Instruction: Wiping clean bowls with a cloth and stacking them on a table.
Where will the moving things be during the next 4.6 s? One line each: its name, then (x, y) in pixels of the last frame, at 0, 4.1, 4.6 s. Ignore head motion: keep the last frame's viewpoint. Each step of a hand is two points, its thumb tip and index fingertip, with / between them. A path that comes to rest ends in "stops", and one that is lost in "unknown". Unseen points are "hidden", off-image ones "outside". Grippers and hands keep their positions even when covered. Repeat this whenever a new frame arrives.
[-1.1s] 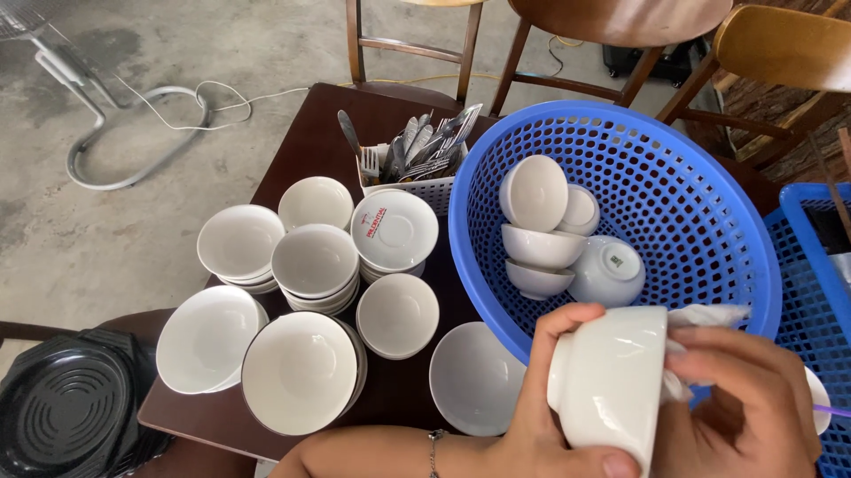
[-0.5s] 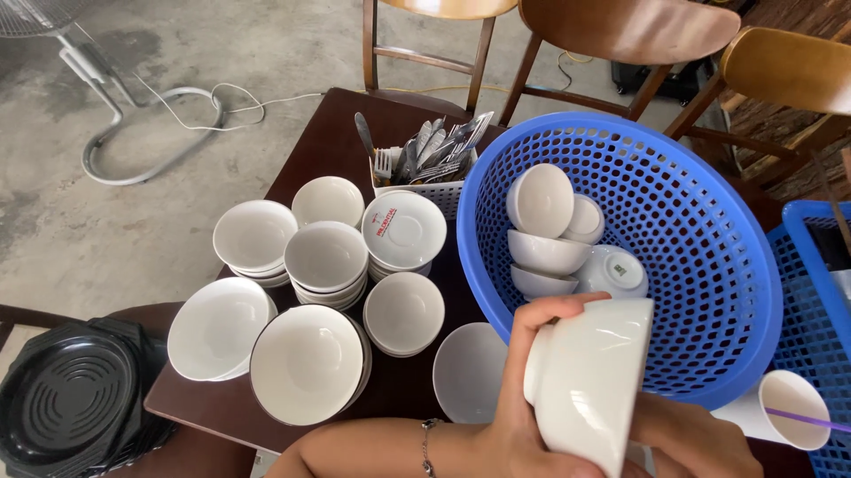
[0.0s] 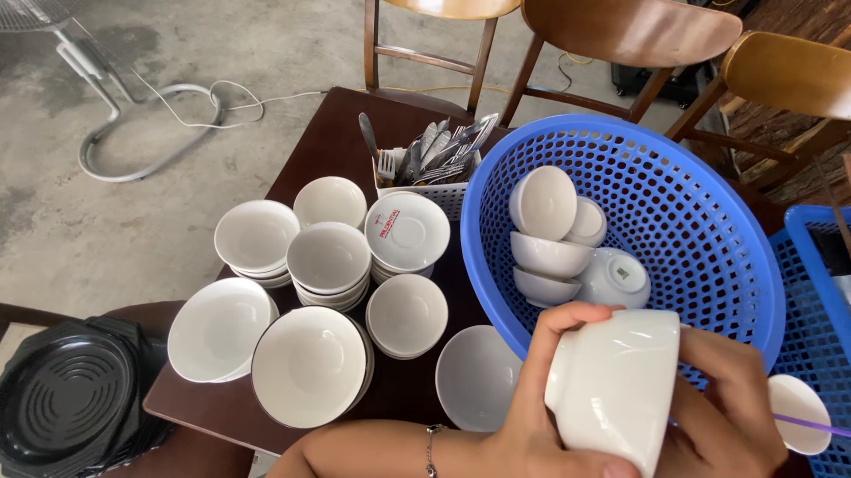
cream-white ceramic bowl: (616, 385) outside outside
left hand: (616, 471)/(594, 320) outside outside
right hand: (619, 391)/(634, 351) outside outside

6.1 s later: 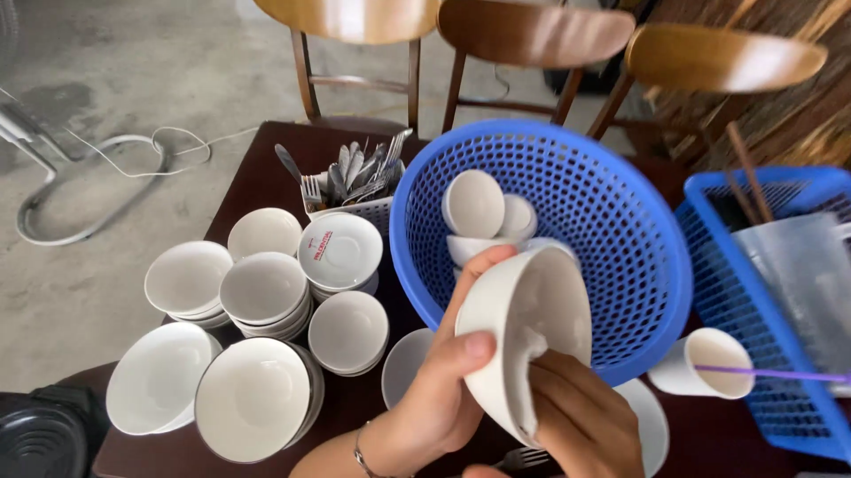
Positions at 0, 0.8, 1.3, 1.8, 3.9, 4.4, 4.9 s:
cream-white ceramic bowl: (524, 339) (510, 284) (525, 290) (513, 292) (558, 297) (555, 269) (582, 282)
white wiping cloth: (529, 372) (517, 356) (566, 238) (576, 291) hidden hidden (689, 320)
left hand: (487, 335)/(514, 251) (479, 269)/(501, 223) (521, 276)/(519, 225) (498, 274)/(518, 226) (566, 300)/(573, 257) (546, 275)/(529, 268) (512, 226)/(582, 235)
right hand: (490, 450)/(516, 372) (485, 369)/(505, 339) (547, 342)/(530, 278) (530, 368)/(526, 312) unknown

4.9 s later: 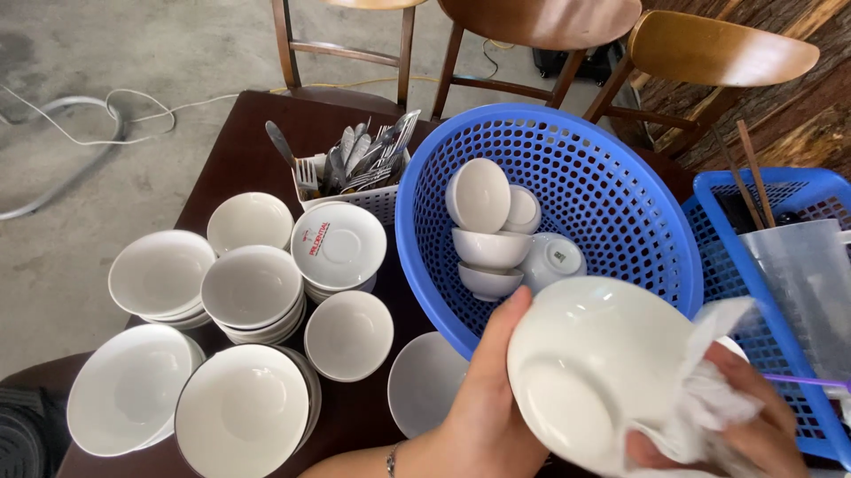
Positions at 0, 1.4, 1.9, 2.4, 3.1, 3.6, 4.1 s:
cream-white ceramic bowl: (601, 372) (673, 444) (651, 421) (601, 387) (539, 313) (509, 297) (513, 306)
white wiping cloth: (698, 392) hidden hidden (761, 459) (678, 338) (620, 329) (580, 364)
left hand: (521, 293)/(601, 309) outside outside/(662, 471) (620, 429)/(609, 399) (542, 335)/(537, 305) (514, 304)/(515, 295) (505, 302)/(513, 287)

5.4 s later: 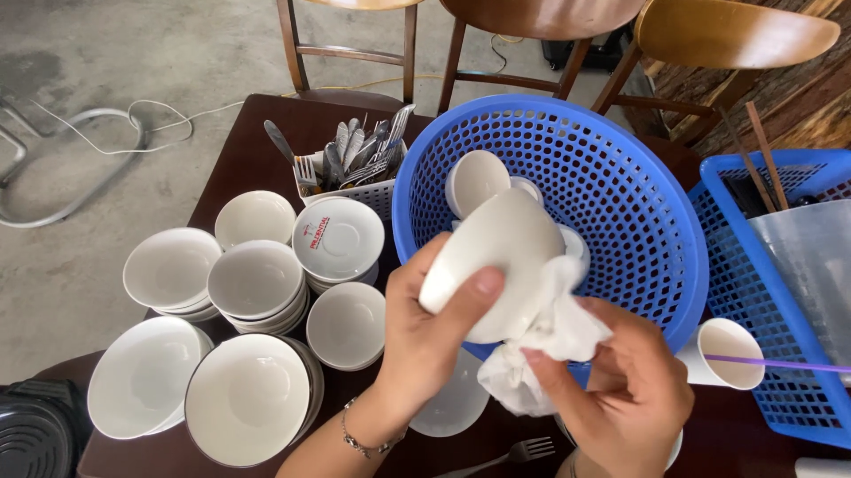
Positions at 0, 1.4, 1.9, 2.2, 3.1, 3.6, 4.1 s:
cream-white ceramic bowl: (495, 266) (520, 293) (570, 308) (543, 364) (533, 358) (516, 290) (561, 293)
white wiping cloth: (545, 339) (604, 364) (536, 362) (592, 377) (582, 347) (576, 289) (636, 363)
left hand: (493, 276)/(497, 269) (484, 260)/(515, 243) (565, 362)/(565, 308) (557, 412)/(556, 357) (521, 311)/(520, 338) (445, 251)/(523, 248) (472, 337)/(546, 324)
right hand: (535, 349)/(582, 301) (601, 333)/(640, 328) (514, 348)/(545, 327) (597, 302)/(623, 290) (583, 371)/(574, 349) (482, 345)/(485, 331) (487, 378)/(492, 378)

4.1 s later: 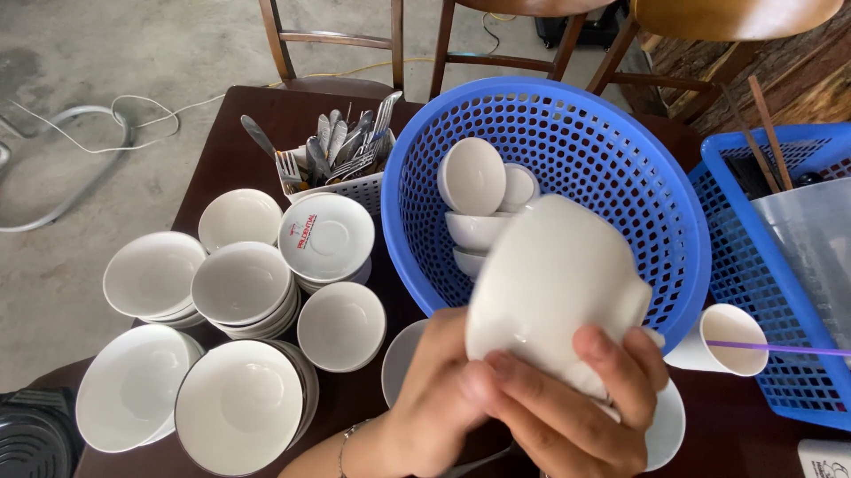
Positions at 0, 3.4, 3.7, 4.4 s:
cream-white ceramic bowl: (556, 292) (635, 414) (627, 401) (616, 397)
white wiping cloth: (636, 365) hidden outside (677, 416)
stack of pale bowls: (661, 422) (661, 422) (661, 422) (601, 381)
left hand: (460, 346)/(540, 324) (586, 443)/(579, 442) (589, 438)/(582, 441) (587, 426)/(589, 423)

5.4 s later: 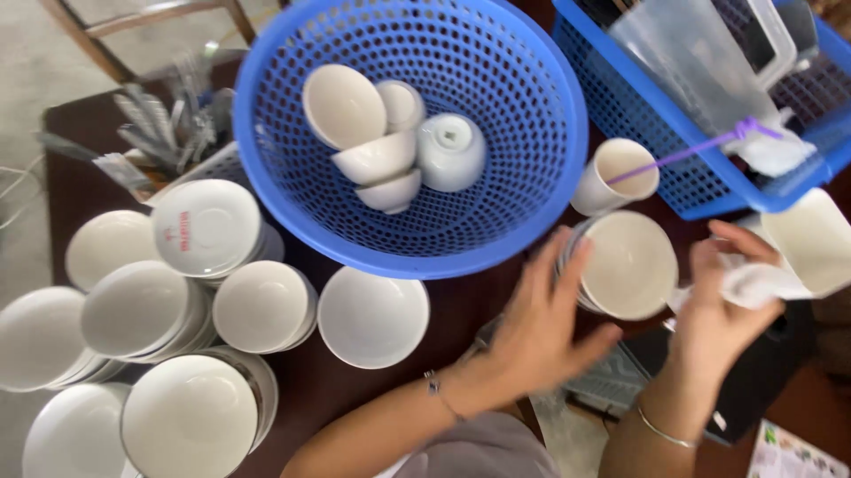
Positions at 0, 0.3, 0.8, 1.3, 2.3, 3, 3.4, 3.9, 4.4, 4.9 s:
white wiping cloth: (747, 284) (476, 212) (406, 184) (468, 173) (597, 331) (411, 347) (301, 376) (316, 309) (221, 397) (146, 414)
pale blue-white ceramic bowl: (449, 151) (449, 151) (433, 198) (436, 199) (466, 289) (378, 274) (353, 286) (316, 288) (269, 297) (158, 313)
stack of pale bowls: (585, 266) outside stops
left hand: (609, 330)/(568, 236) (434, 407)/(351, 321) (81, 446)/(96, 393) (239, 340)/(237, 311) (408, 305)/(405, 232) (274, 300)/(329, 206) (236, 321)/(294, 212) (244, 345)/(282, 218) (134, 347)/(221, 215) (18, 424)/(104, 244)
right hand: (693, 253)/(710, 234) (436, 219)/(439, 193) (419, 226)/(406, 142) (429, 256)/(444, 144) (552, 263)/(590, 238) (389, 322)/(409, 298) outside/(324, 316) (280, 410)/(337, 246) outside/(221, 317) outside/(207, 398)

